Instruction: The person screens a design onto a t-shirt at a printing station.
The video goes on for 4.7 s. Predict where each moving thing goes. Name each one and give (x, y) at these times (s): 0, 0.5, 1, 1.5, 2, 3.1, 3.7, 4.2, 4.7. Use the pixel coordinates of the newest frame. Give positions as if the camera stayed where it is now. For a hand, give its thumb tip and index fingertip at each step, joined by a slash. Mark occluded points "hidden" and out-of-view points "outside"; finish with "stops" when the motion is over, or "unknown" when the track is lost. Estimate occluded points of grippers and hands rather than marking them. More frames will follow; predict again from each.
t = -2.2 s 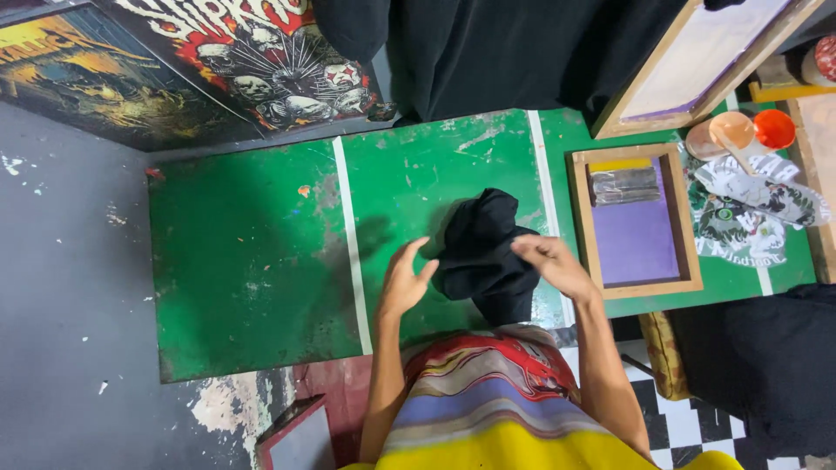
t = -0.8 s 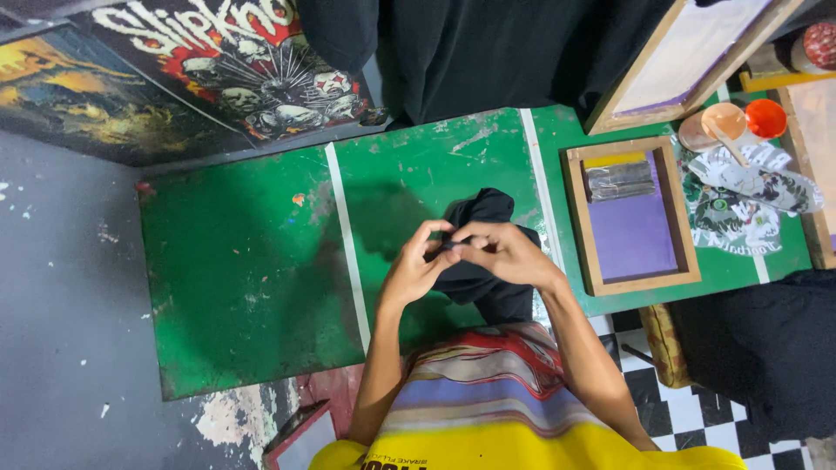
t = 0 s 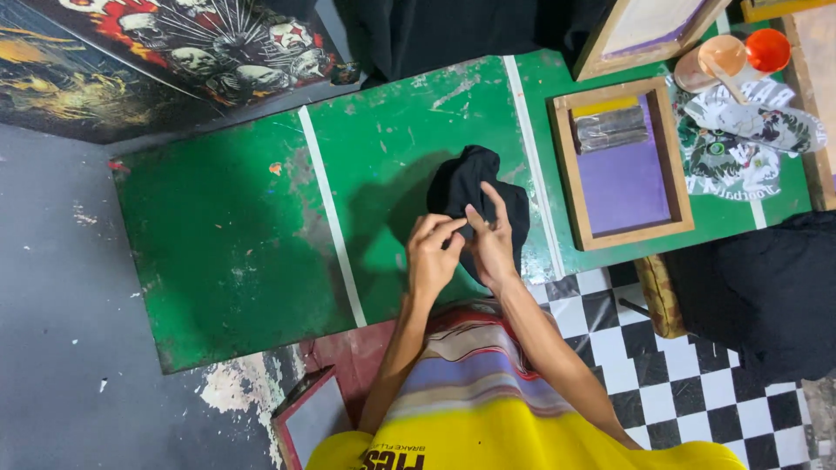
black t-shirt: (478, 202) (477, 211) (492, 223) (519, 222) (515, 236) (475, 208) (494, 202) (468, 211) (458, 195)
left hand: (459, 234)/(461, 221) (466, 235)/(458, 202) (463, 215)/(465, 199) (506, 235)/(488, 193) (470, 212)/(454, 207) (442, 235)/(437, 228) (452, 224)/(443, 218) (432, 224)/(429, 226) (422, 227)/(418, 212)
right hand: (468, 211)/(481, 186) (491, 218)/(476, 187) (507, 253)/(495, 226) (512, 237)/(508, 236) (510, 195)/(512, 188) (471, 244)/(479, 244) (476, 233)/(473, 230) (476, 224)/(475, 223) (446, 231)/(446, 225)

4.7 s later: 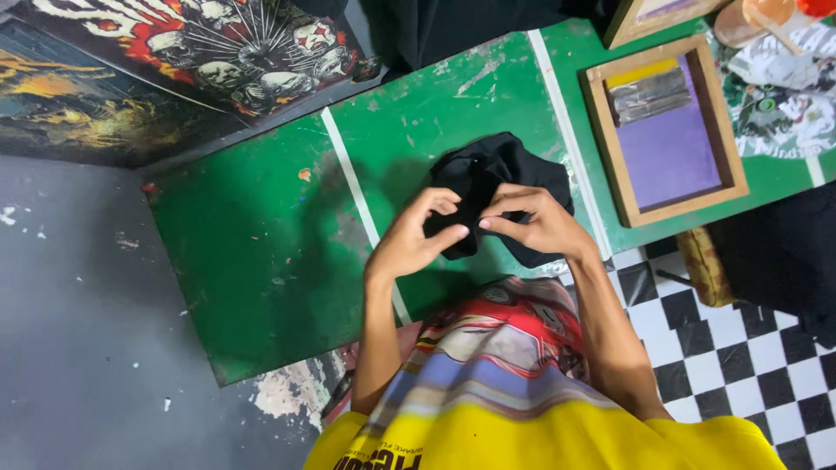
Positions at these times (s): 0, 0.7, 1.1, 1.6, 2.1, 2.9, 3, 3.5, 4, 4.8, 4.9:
black t-shirt: (496, 189) (459, 197) (480, 195) (494, 204) (503, 203) (477, 191) (469, 185) (464, 185) (458, 185) (498, 192) (498, 191)
left hand: (462, 224)/(457, 209) (424, 224)/(428, 227) (447, 234)/(443, 230) (481, 226)/(478, 227) (504, 214)/(497, 201) (482, 209)/(469, 174) (479, 225)/(474, 206) (482, 232)/(476, 217) (480, 240)/(472, 225) (465, 248)/(451, 254) (463, 255)/(449, 263)
right hand: (485, 226)/(484, 220) (467, 241)/(470, 242) (486, 233)/(489, 235) (528, 213)/(524, 211) (531, 206)/(520, 197) (491, 221)/(492, 228) (490, 225)/(495, 229) (496, 230)/(499, 236) (490, 236)/(489, 237) (637, 146)/(635, 150) (644, 132)/(648, 129)

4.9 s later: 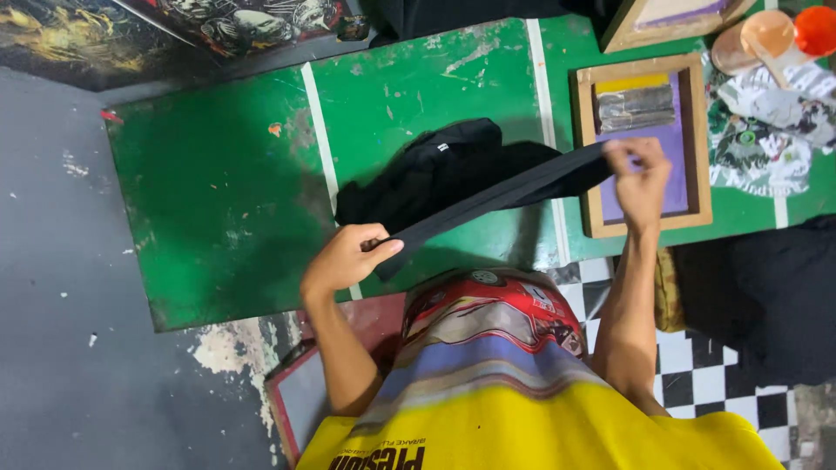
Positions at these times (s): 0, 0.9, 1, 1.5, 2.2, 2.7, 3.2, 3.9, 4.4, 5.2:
black t-shirt: (451, 187) (473, 186) (474, 187) (471, 188) (461, 189) (446, 183) (452, 178) (467, 177) (471, 174) (478, 166)
left hand: (403, 247)/(389, 253) (464, 253)/(454, 247) (455, 257)/(448, 250) (445, 242)/(438, 242) (448, 241)/(435, 238) (464, 245)/(445, 239) (455, 232)/(450, 228) (452, 234)/(446, 236) (427, 228)/(420, 230) (472, 200)/(477, 185)
right hand: (607, 147)/(612, 144) (498, 246)/(502, 243) (505, 246)/(508, 245) (527, 218)/(514, 221) (527, 220)/(528, 223) (490, 235)/(489, 174) (461, 245)/(456, 214) (522, 197)/(538, 150) (563, 160)/(570, 153) (477, 209)/(475, 171)

